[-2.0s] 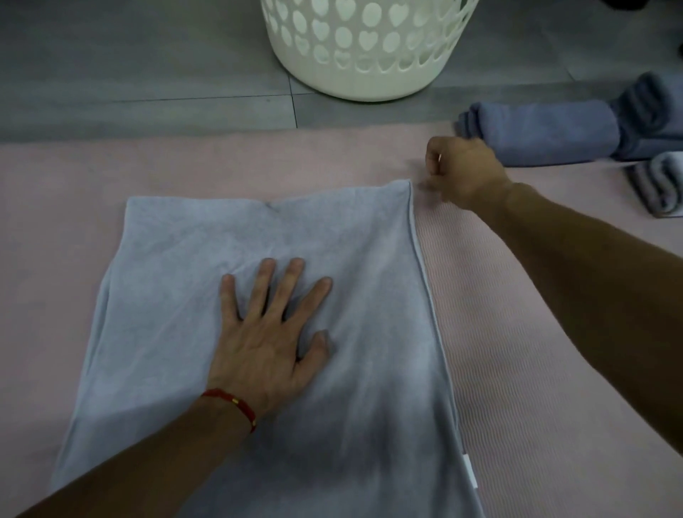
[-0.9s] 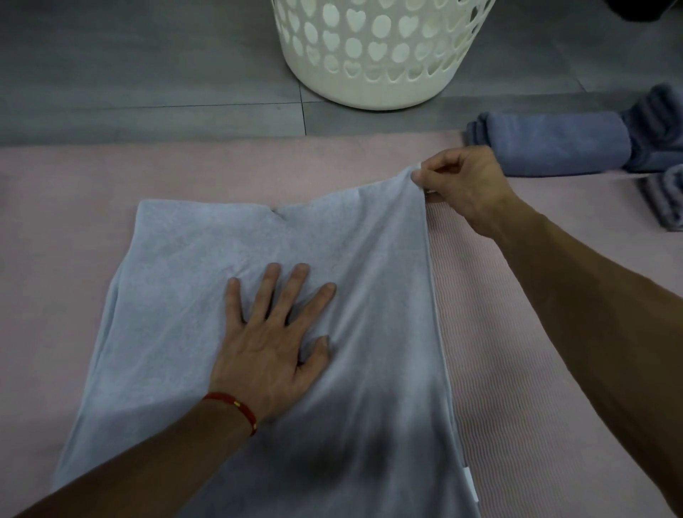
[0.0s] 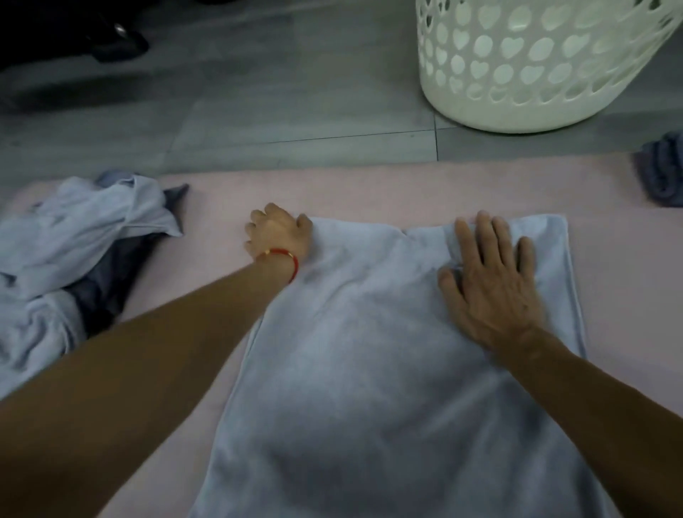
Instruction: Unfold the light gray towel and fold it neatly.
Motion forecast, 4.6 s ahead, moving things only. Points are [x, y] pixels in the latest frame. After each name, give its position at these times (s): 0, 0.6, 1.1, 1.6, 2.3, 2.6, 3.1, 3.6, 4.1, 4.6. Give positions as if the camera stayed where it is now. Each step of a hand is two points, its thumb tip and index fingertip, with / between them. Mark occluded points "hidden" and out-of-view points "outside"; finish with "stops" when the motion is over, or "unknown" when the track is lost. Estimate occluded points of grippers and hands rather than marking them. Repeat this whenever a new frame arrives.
light gray towel: [411, 385] [408, 377] [402, 381] [402, 381] [377, 417] [381, 403] stops
left hand: [301, 219]/[276, 217] [280, 209]/[273, 205] [271, 327]/[253, 309] [235, 471]/[217, 452] outside/[176, 506] [248, 422]/[251, 366] [305, 306]/[293, 266] [317, 258]/[306, 222] [335, 365]/[342, 316] outside
right hand: [447, 268]/[468, 224] [451, 269]/[471, 229] [441, 264]/[463, 225] [603, 499]/[642, 491] outside [563, 503]/[605, 451] [460, 386]/[485, 328] [477, 270]/[502, 231] [492, 460]/[523, 397] outside

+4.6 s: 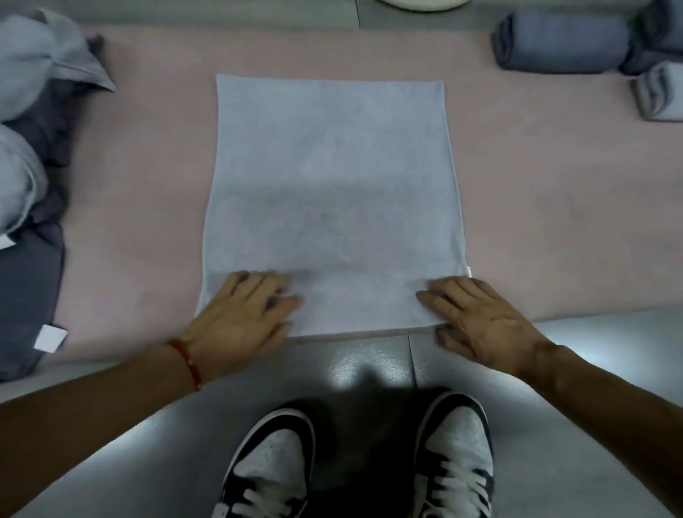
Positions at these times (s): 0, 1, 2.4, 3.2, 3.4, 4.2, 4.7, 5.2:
light gray towel: [333, 203] [344, 184] [336, 215] [336, 212] [336, 212] [335, 209] [282, 215] [275, 214]
left hand: [286, 318]/[290, 293] [229, 242]/[219, 240] [219, 158]/[200, 179] [287, 202]/[281, 165] [324, 205]/[325, 168] [346, 216]/[353, 178] [225, 223]/[232, 212] [212, 246]/[219, 229]
right hand: [436, 332]/[423, 292] [473, 199]/[467, 200] [447, 141]/[449, 155] [438, 180]/[450, 157] [449, 184]/[466, 184] [443, 171]/[440, 167] [258, 177]/[271, 169] [271, 192]/[262, 178]

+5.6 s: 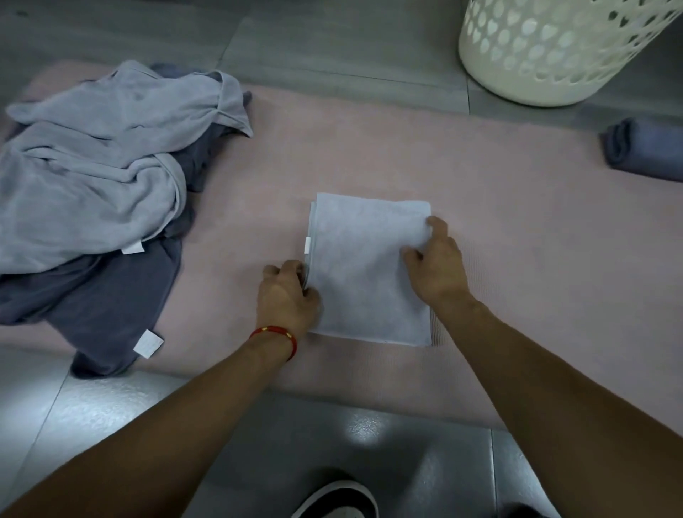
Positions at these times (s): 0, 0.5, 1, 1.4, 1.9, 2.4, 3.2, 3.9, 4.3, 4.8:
light gray towel: [369, 271] [382, 273] [489, 327] [480, 312] [480, 312] [479, 303] [463, 302] [468, 311] [595, 245] outside
left hand: [305, 290]/[304, 280] [337, 287]/[320, 275] [443, 262]/[450, 237] [464, 329]/[469, 285] [470, 378]/[464, 326] [432, 347]/[444, 329] [413, 269]/[394, 272] [421, 282]/[400, 279] [553, 211]/[506, 202] outside
right hand: [410, 246]/[430, 222] [419, 259]/[428, 258] [558, 380]/[567, 390] [478, 300]/[487, 263] [488, 393]/[488, 325] [528, 348]/[508, 315] [514, 286]/[541, 271] [520, 308]/[528, 326] [662, 247]/[628, 242] outside

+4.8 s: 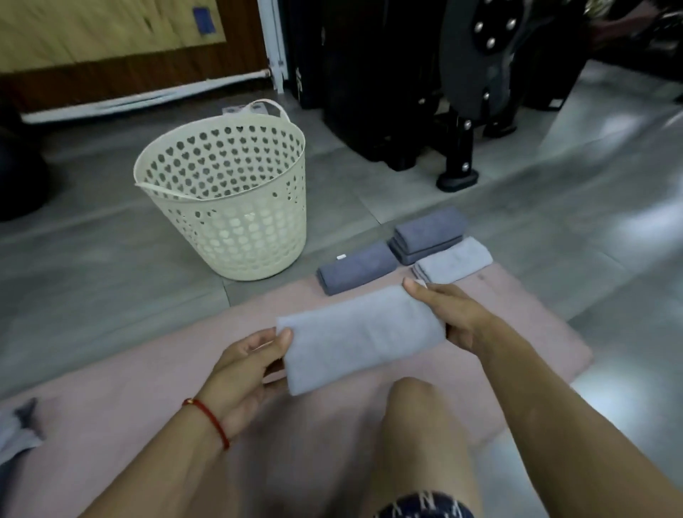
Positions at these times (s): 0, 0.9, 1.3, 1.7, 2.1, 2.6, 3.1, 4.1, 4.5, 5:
light gray towel: [361, 336] [461, 252] [455, 253] stops
light gray towel: [15, 436] [15, 436] [15, 436] [15, 436] [15, 436] [15, 436] [15, 436] [15, 436] [15, 436] outside
left hand: [294, 334]/[302, 334] [429, 255]/[429, 260] [432, 251]/[429, 266] [421, 260]/[417, 267] [421, 264]/[412, 267] [322, 377]/[304, 332] [312, 380]/[301, 329] outside outside outside
right hand: [403, 280]/[398, 296] [486, 235]/[484, 233] [481, 231]/[487, 230] [457, 241]/[473, 234] [457, 233]/[475, 225] [331, 375]/[334, 326] [328, 381]/[330, 325] outside/[141, 499] outside [88, 503]/[91, 509]

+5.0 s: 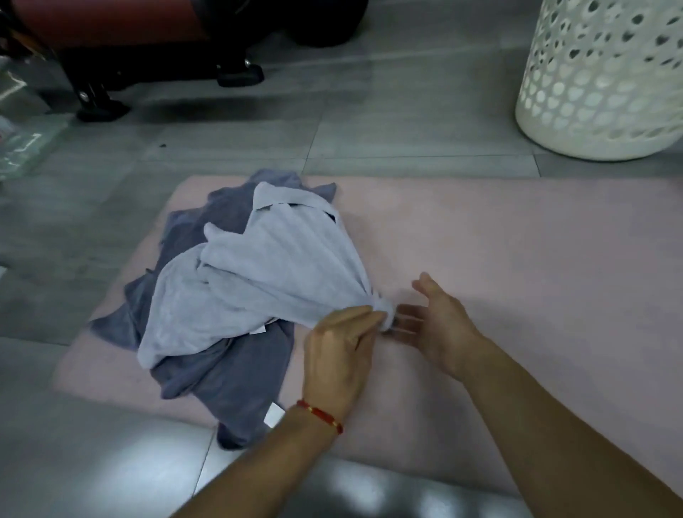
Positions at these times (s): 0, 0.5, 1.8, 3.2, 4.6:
light gray towel: [267, 278] [324, 324] [515, 265] outside outside
left hand: [368, 326]/[382, 319] [372, 292]/[362, 269] outside outside [483, 352]/[500, 313]
right hand: [417, 277]/[405, 287] [529, 350]/[502, 342] outside outside outside

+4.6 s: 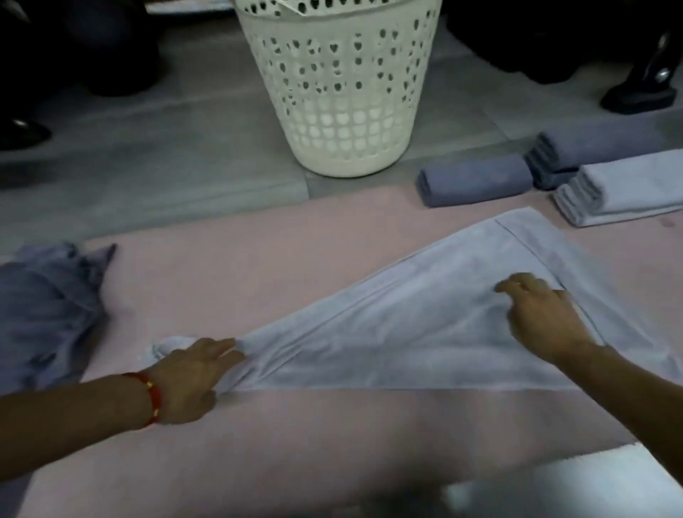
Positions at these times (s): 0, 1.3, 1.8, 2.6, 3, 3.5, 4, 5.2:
light gray towel: [427, 326] [344, 320] [329, 330] [334, 364] [346, 354] [347, 357] [329, 366] [352, 352]
left hand: [217, 391]/[243, 344] [127, 352]/[120, 353] [93, 406]/[95, 404] [122, 427]/[130, 392] [182, 296]/[192, 273] [163, 282]/[160, 266] [341, 396]/[357, 354] [466, 427]/[474, 433]
right hand: [525, 319]/[508, 292] [197, 332]/[190, 304] [244, 407]/[230, 384] [252, 428]/[254, 409] [296, 380]/[302, 344] [295, 379]/[302, 340] [419, 356]/[415, 344] [654, 389]/[662, 401]

